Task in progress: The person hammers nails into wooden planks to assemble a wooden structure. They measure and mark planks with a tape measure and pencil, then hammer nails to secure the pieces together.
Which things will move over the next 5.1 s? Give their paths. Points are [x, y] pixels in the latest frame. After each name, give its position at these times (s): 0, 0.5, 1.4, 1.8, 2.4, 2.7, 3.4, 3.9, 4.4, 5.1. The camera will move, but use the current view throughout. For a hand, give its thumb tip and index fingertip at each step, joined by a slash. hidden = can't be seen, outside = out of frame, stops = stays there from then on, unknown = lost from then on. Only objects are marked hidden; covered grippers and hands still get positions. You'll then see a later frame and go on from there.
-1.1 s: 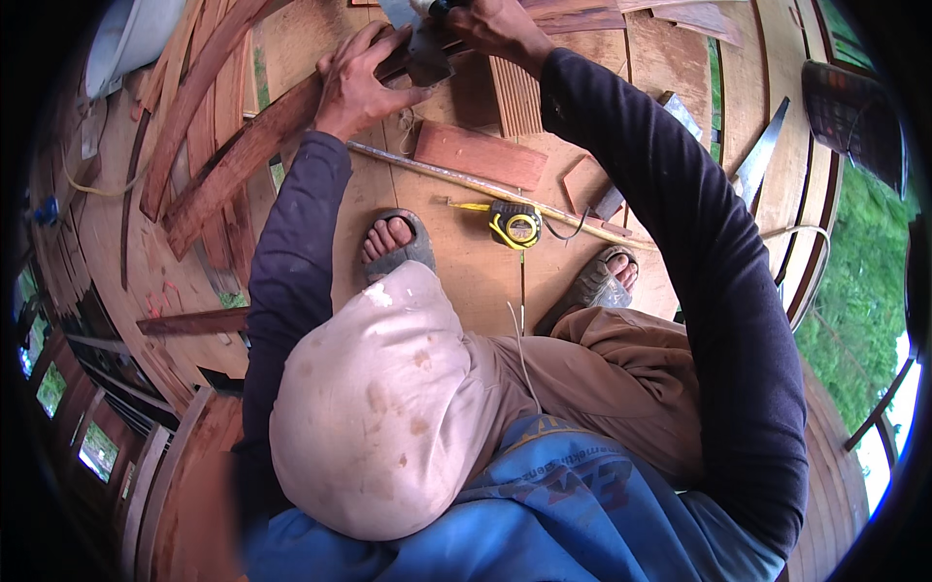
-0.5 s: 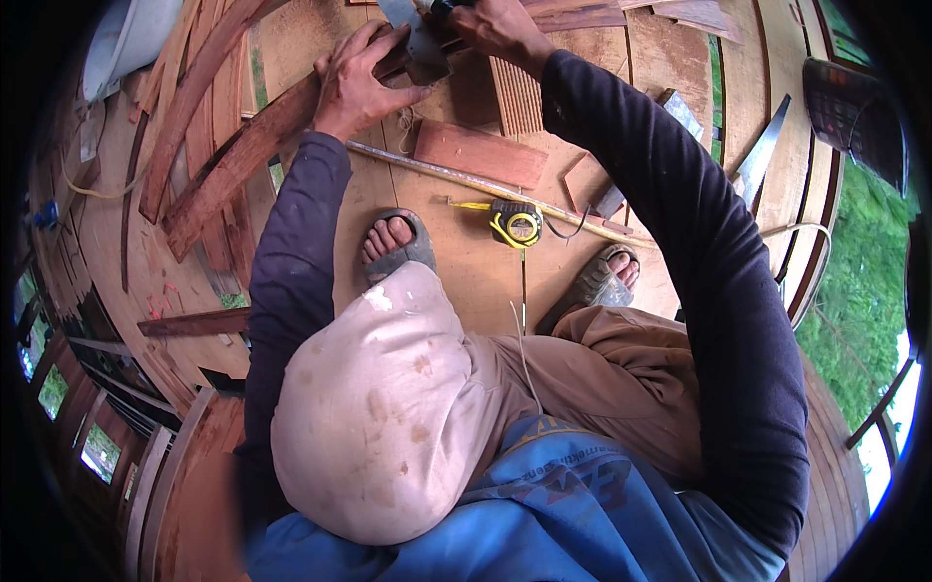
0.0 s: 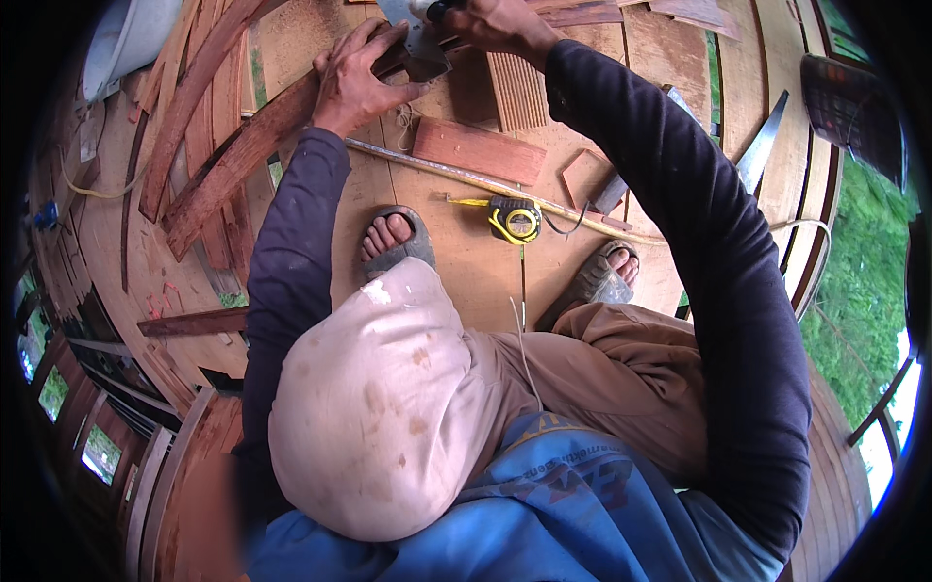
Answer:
curved reddish plank with dark knot: [364, 65] [364, 59] [364, 61] [366, 58] [433, 67] [425, 61] [418, 80] [374, 97] [345, 99] [309, 106]
metal try square: [412, 29] [410, 26] [390, 6] outside [726, 141] [721, 141] [712, 127] stops
green pencil: [451, 4] [507, 60] [475, 73] [691, 86] [683, 214] [670, 213] [661, 188] stops
black and white marker: [430, 9] [473, 59] [437, 78] [648, 74] [659, 201] [649, 202] [652, 221] [623, 121] [456, 97] [367, 110]
left hand: [416, 85]/[404, 23] [418, 84]/[405, 22] [429, 98]/[384, 8] [388, 86]/[348, 35] [413, 110]/[387, 63] [412, 105]/[389, 58] [415, 114]/[400, 65] [399, 120]/[383, 65] [376, 119]/[349, 82] [308, 150]/[280, 113]
right hand: [443, 23]/[438, 12] [487, 80]/[473, 54] [439, 87]/[435, 69] [645, 70]/[633, 54] [663, 202]/[668, 189] [652, 206]/[659, 186] [647, 215]/[679, 174] [616, 115]/[615, 69] [463, 85]/[408, 39] [360, 115]/[333, 60]

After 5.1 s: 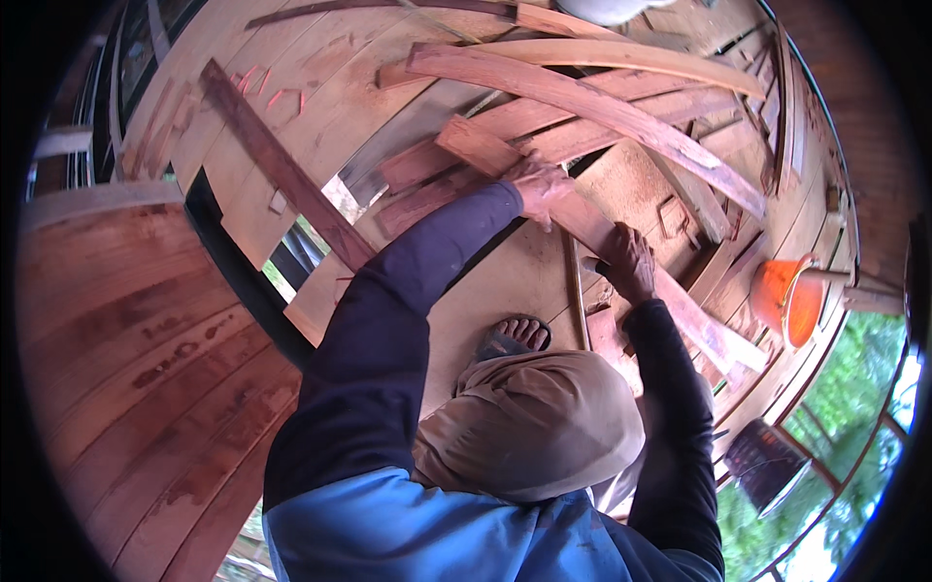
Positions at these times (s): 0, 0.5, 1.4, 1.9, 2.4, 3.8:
curved reddish plank with dark knot: [580, 217] [590, 212] [589, 210] [591, 214] [597, 232] [683, 275]
black and white marker: [596, 266] [606, 263] [608, 261] [607, 263] [600, 273] [647, 444]
left hand: [543, 230]/[563, 191] [555, 230]/[579, 192] [555, 231]/[581, 189] [562, 234]/[585, 186] [557, 238]/[579, 184] [671, 299]/[686, 263]
right hand: [589, 262]/[620, 223] [602, 264]/[630, 223] [603, 260]/[633, 220] [604, 261]/[630, 222] [598, 268]/[628, 222] [652, 441]/[652, 441]

